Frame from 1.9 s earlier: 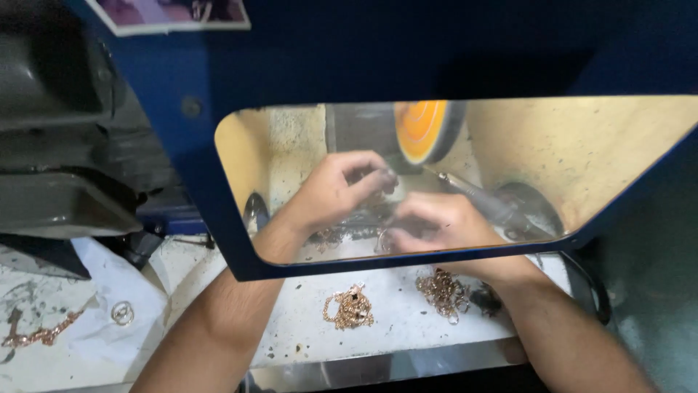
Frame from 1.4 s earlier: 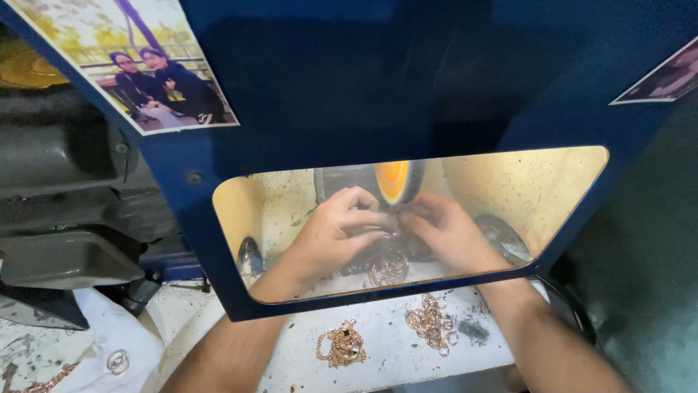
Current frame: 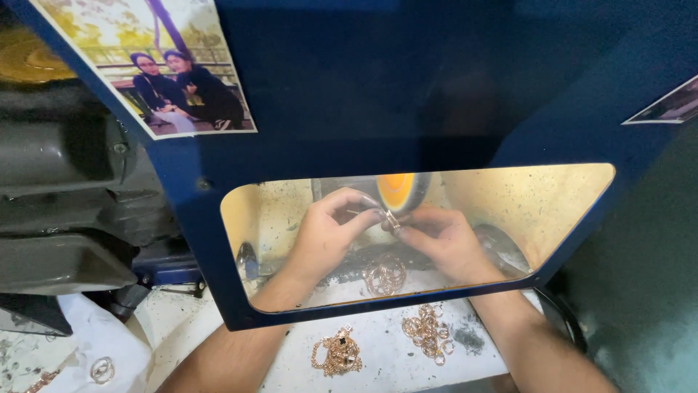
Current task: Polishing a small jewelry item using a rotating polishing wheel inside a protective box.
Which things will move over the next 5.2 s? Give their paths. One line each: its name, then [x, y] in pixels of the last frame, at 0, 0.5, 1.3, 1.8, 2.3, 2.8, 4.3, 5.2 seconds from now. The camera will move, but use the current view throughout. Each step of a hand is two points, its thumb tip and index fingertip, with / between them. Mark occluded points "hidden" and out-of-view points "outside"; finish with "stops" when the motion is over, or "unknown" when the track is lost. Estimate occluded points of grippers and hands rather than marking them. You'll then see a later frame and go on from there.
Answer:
left hand: [380, 210]/[379, 205] [381, 203]/[381, 196] [388, 213]/[392, 211] [384, 210]/[387, 207] [395, 216]/[396, 211] [381, 207]/[383, 205] [384, 227]/[386, 221] [395, 217]/[395, 213]
right hand: [392, 232]/[389, 226] [391, 224]/[390, 219] [407, 211]/[404, 207] [399, 209]/[396, 206] [406, 202]/[399, 199] [395, 211]/[392, 207] [399, 238]/[393, 225] [407, 212]/[400, 213]

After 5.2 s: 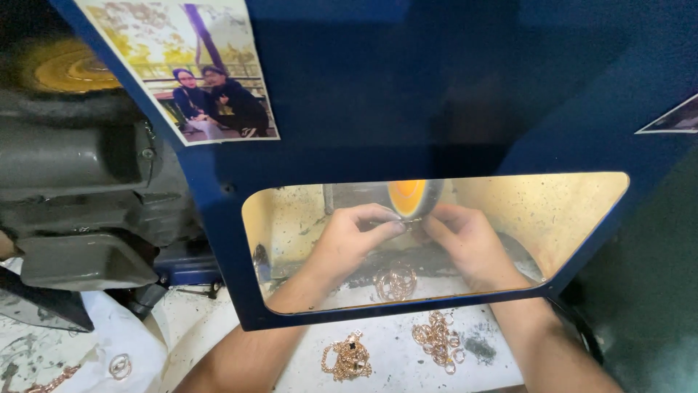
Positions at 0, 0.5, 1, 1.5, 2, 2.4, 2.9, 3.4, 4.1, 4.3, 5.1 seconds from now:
gold bracelet: [411, 222] [407, 220] [402, 218] [397, 221] [397, 233] [400, 222] [397, 218] [400, 216] [396, 233] [400, 231] [401, 219]
left hand: [407, 222]/[407, 219] [405, 220]/[404, 215] [396, 214]/[396, 209] [389, 218]/[392, 210] [400, 241]/[403, 221] [398, 222]/[397, 211] [394, 214]/[392, 203] [394, 214]/[393, 205] [393, 237]/[392, 228] [396, 234]/[395, 220] [400, 214]/[398, 206]
right hand: [419, 218]/[412, 219] [415, 210]/[409, 209] [409, 225]/[399, 224] [404, 227]/[396, 226] [405, 238]/[403, 232] [411, 227]/[403, 229] [412, 220]/[402, 221] [413, 221]/[401, 220] [410, 236]/[397, 226] [408, 239]/[402, 231] [412, 222]/[398, 215]

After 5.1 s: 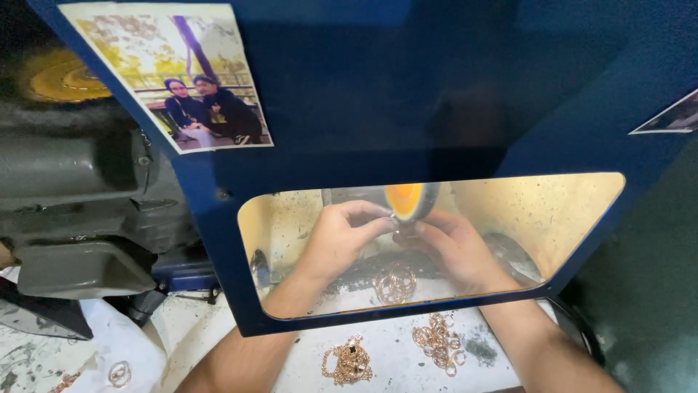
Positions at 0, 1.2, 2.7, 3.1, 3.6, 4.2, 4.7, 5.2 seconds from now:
gold bracelet: [398, 222] [404, 236] [403, 229] [406, 230] [407, 228] [412, 236] stops
left hand: [397, 217]/[395, 208] [402, 225]/[399, 228] [398, 222]/[399, 230] [404, 224]/[404, 229] [403, 226]/[404, 230] [402, 226]/[406, 236] [400, 226]/[406, 238] [400, 227]/[404, 241]
right hand: [409, 224]/[395, 218] [406, 247]/[407, 234] [400, 237]/[405, 237] [403, 239]/[410, 235] [406, 235]/[413, 230] [406, 250]/[411, 239] [406, 244]/[411, 235] [402, 250]/[408, 239]

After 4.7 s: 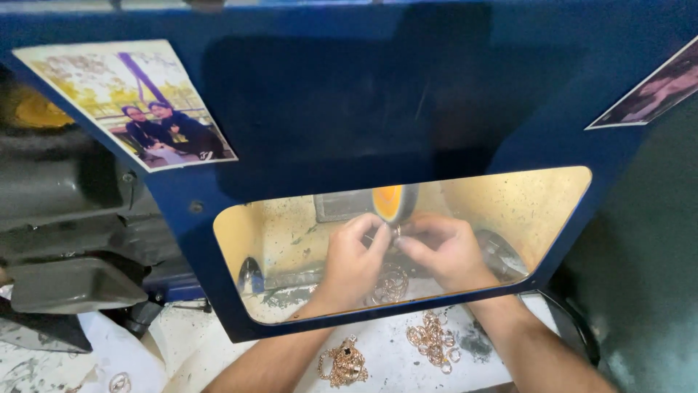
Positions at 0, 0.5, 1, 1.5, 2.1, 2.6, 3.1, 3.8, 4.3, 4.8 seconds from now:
left hand: [388, 226]/[394, 238] [388, 227]/[393, 242] [385, 224]/[390, 238] [385, 225]/[391, 241] [386, 224]/[391, 240] [386, 227]/[392, 244] [388, 228]/[391, 246] stops

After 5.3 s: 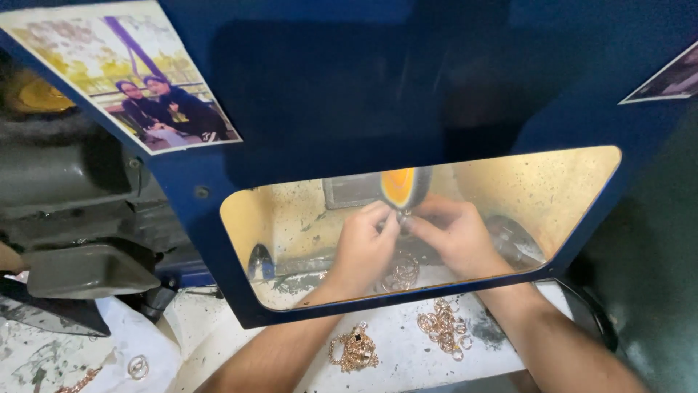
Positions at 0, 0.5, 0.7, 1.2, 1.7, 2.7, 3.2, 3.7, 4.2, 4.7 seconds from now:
gold bracelet: [405, 217] [407, 217] [404, 216] [402, 217] [401, 231] [401, 222] [404, 217] [403, 224] [400, 263] hidden
left hand: [393, 214]/[404, 230] [398, 215]/[405, 238] [396, 211]/[407, 233] [396, 211]/[408, 230] [393, 233]/[398, 224] [390, 230]/[393, 222] [393, 222]/[395, 214] [395, 234]/[394, 222] [381, 211]/[384, 217] [381, 212]/[382, 218]
right hand: [399, 226]/[401, 222] [404, 226]/[410, 228] [402, 226]/[406, 225] [400, 223]/[399, 225] [409, 237]/[406, 225] [414, 226]/[408, 217] [412, 223]/[407, 215] [413, 224]/[412, 215] [402, 256]/[400, 248] [364, 346]/[351, 336]

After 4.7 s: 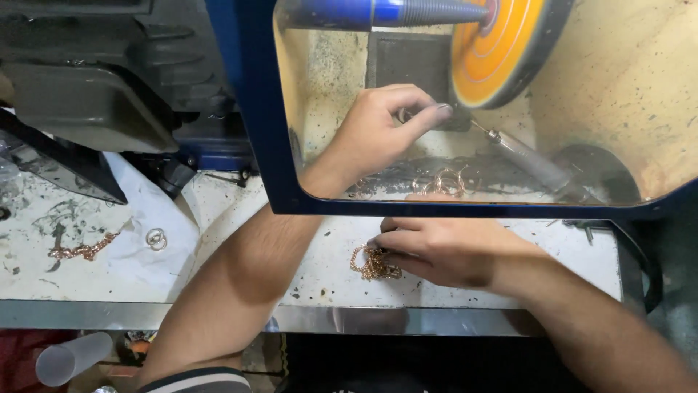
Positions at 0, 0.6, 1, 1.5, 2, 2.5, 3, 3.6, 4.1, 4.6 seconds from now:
gold bracelet: [376, 250] [422, 229] [464, 135] [512, 115] [510, 107] [504, 110] [472, 127] [459, 132] [457, 132] [458, 114]
green polishing compound block: hidden hidden hidden hidden [440, 119] [440, 115] [418, 127] hidden hidden hidden
left hand: [448, 112]/[444, 122] [443, 98]/[445, 111] [465, 143]/[467, 132] [441, 134]/[447, 109] [440, 137]/[445, 100] [462, 126]/[448, 104] [421, 136]/[414, 115] [477, 150]/[469, 133] [458, 128]/[461, 118] [459, 101]/[462, 98]
right hand: [391, 260]/[378, 248] [400, 233]/[399, 232] [464, 135]/[472, 119] [523, 101]/[515, 82] [529, 90]/[508, 82] [524, 96]/[505, 84] [482, 125]/[476, 111] [467, 124]/[467, 114] [470, 141]/[460, 133] [474, 121]/[457, 119]

